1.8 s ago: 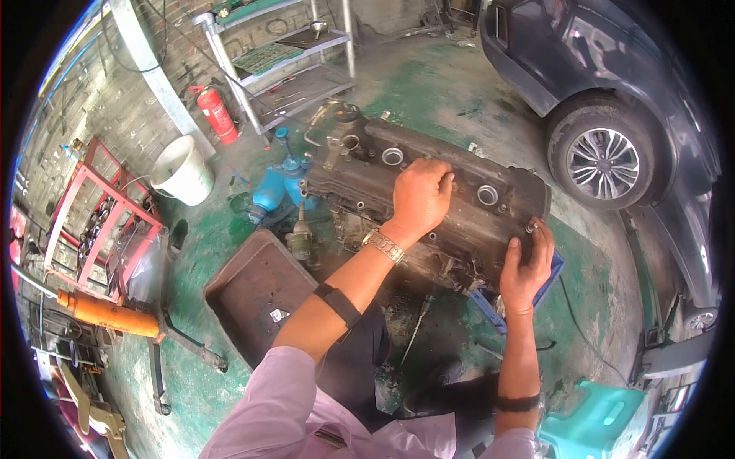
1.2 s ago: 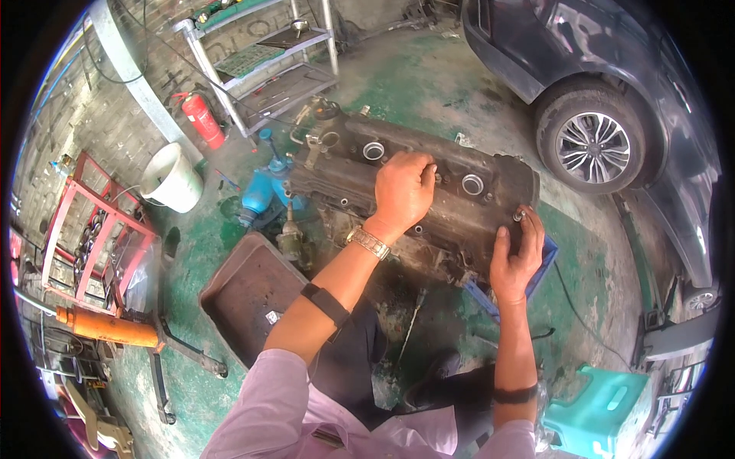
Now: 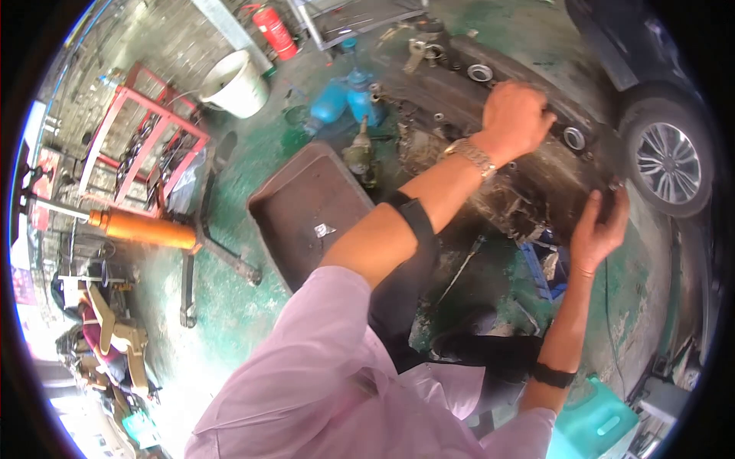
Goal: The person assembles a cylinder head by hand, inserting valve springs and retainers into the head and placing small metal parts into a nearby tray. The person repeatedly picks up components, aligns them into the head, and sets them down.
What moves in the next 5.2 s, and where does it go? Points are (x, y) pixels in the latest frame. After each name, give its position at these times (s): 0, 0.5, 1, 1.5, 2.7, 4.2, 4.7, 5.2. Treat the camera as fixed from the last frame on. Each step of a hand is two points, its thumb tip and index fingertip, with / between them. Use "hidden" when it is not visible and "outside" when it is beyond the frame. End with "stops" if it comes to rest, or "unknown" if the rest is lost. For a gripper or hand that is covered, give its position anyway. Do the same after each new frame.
left hand: (555, 121)/(538, 114) (563, 128)/(554, 126) (562, 129)/(556, 124) (544, 112)/(537, 110) (341, 185)/(341, 189) (313, 268)/(307, 273) (319, 253)/(314, 256) (317, 254)/(315, 256)
right hand: (598, 192)/(616, 182) (615, 198)/(630, 193) (619, 200)/(637, 200) (596, 198)/(615, 187) (594, 195)/(614, 185) unknown

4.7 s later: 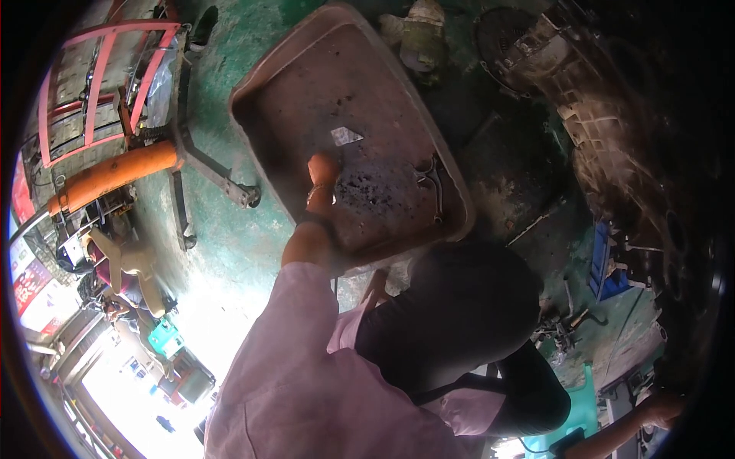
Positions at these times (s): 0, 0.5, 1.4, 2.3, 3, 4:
small silver bolt: hidden hidden (563, 120) (680, 231) (675, 231) (679, 238)
left hand: (337, 156)/(331, 158) (335, 155)/(332, 157) (562, 124)/(564, 100) (678, 231)/(694, 218) (674, 226)/(691, 216) (680, 238)/(690, 224)

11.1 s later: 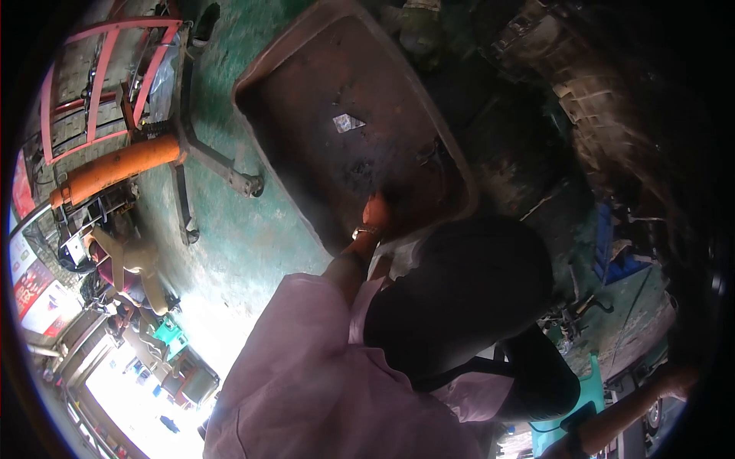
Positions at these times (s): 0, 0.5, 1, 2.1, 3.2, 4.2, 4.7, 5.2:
small silver bolt: hidden hidden hidden hidden hidden (691, 188) (686, 207) (683, 191)
left hand: (385, 202)/(381, 194) (389, 198)/(385, 196) (361, 133)/(355, 133) (413, 60)/(411, 57) (424, 33)/(423, 29) (691, 193)/(700, 170) (687, 201)/(696, 192) (680, 184)/(693, 182)

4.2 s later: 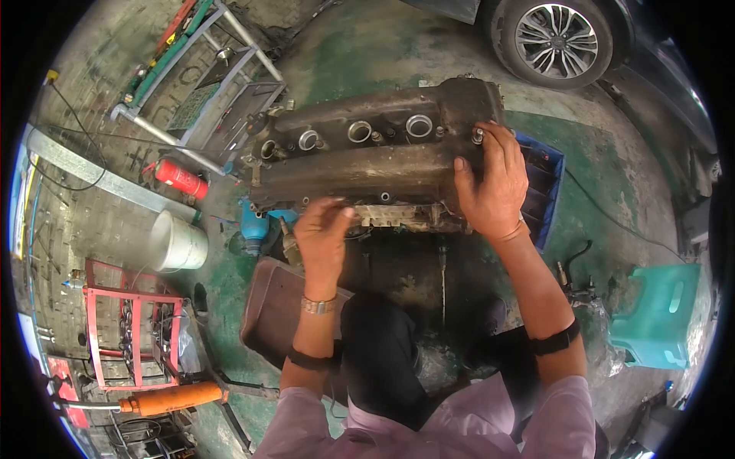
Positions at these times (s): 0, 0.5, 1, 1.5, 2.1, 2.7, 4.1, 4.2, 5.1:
small silver bolt: (349, 210) (378, 203) (375, 201) (375, 203) hidden hidden hidden hidden hidden
left hand: (351, 211)/(343, 200) (375, 203)/(369, 195) (372, 202)/(367, 195) (374, 206)/(369, 199) (350, 198)/(346, 193) (343, 194)/(332, 185) (326, 360)/(325, 359) (324, 352)/(323, 351) (265, 282)/(271, 278)
right hand: (462, 162)/(480, 127) (457, 163)/(477, 129) (456, 164)/(475, 130) (457, 163)/(473, 128) (434, 166)/(459, 129) unknown

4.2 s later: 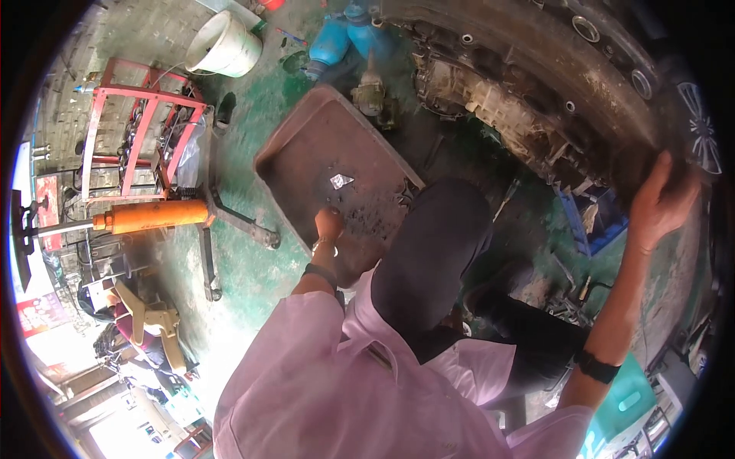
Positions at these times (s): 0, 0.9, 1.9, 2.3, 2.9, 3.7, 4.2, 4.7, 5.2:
left hand: (338, 213)/(337, 211) (323, 108)/(332, 107) unknown
right hand: (667, 148)/(685, 147) (658, 141)/(681, 144) (657, 140)/(680, 143) (657, 139)/(682, 142) (655, 150)/(684, 149) (347, 228)/(377, 182) (321, 264)/(327, 233) (336, 234)/(332, 215) (340, 234)/(333, 220)

